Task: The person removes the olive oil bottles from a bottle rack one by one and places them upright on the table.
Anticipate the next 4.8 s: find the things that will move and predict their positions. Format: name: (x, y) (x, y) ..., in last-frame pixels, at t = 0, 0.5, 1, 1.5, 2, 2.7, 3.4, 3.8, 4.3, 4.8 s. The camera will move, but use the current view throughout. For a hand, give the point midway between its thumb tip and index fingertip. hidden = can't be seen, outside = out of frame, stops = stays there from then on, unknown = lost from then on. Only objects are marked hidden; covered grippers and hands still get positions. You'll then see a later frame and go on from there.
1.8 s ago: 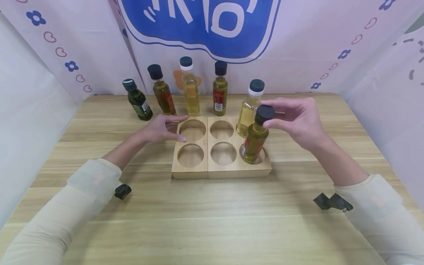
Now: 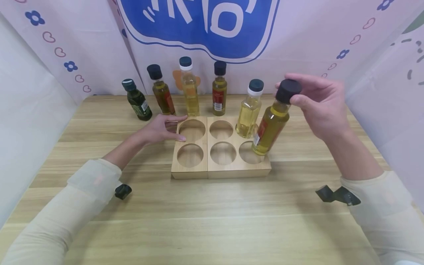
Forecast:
olive oil bottle with red label and black cap: (273, 121) (283, 115) (288, 109) (286, 108) (282, 107) (277, 106) (273, 103) (271, 99) (267, 96) (263, 94)
right hand: (283, 89) (295, 81) (299, 76) (296, 76) (291, 76) (283, 79) (277, 77) (273, 74) (267, 72) (259, 72)

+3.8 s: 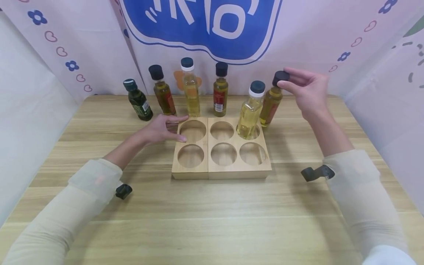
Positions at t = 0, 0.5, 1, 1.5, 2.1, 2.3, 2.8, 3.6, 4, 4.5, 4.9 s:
olive oil bottle with red label and black cap: (272, 100) (268, 97) (264, 95) (254, 92) (248, 92) stops
right hand: (275, 76) (269, 73) (261, 73) (256, 71) (251, 70) (250, 69) (248, 69) (264, 66) (266, 67) (257, 81) (250, 87)

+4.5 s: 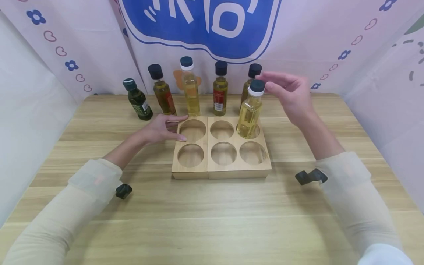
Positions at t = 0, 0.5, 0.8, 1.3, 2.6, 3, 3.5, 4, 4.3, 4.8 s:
clear pale oil bottle with white neck and dark green cap: (250, 110) (250, 110) (250, 111) (251, 111) (252, 110) (253, 109) (256, 106) (260, 101) (264, 99) (270, 96)
right hand: (257, 80) (250, 86) (248, 87) (247, 87) (250, 85) (251, 83) (257, 77) (264, 68) (269, 66) (276, 62)

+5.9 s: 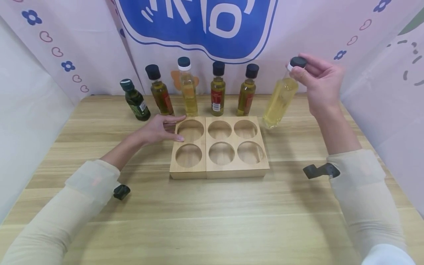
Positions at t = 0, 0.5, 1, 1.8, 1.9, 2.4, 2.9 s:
right hand: (288, 61) (285, 65) (283, 66) (281, 65) (281, 65) (279, 65) (282, 68)

